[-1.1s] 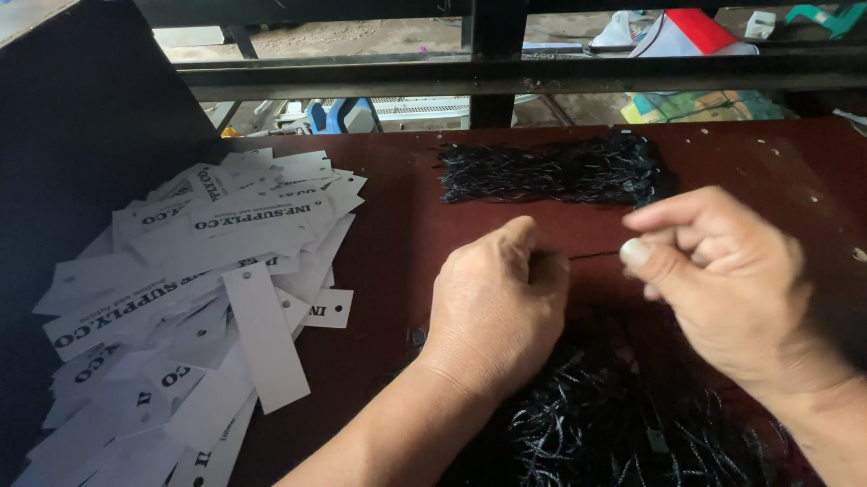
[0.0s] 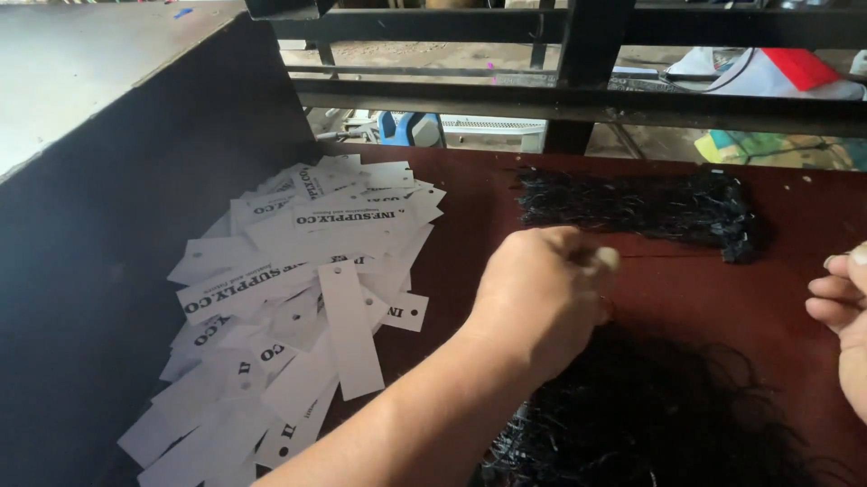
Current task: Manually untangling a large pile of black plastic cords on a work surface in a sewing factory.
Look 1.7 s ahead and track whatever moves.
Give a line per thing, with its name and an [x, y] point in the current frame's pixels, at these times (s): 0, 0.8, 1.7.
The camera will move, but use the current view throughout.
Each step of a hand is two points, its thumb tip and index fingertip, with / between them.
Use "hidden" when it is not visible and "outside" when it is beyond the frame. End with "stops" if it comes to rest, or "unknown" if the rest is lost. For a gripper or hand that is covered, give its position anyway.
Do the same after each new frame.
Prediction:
single black plastic cord: [691, 258] [650, 250] [637, 194]
left hand: [615, 256]/[614, 274] [530, 243]/[530, 248] [527, 193]/[534, 197]
right hand: [850, 258]/[844, 254] [796, 262]/[801, 260] [759, 213]/[752, 209]

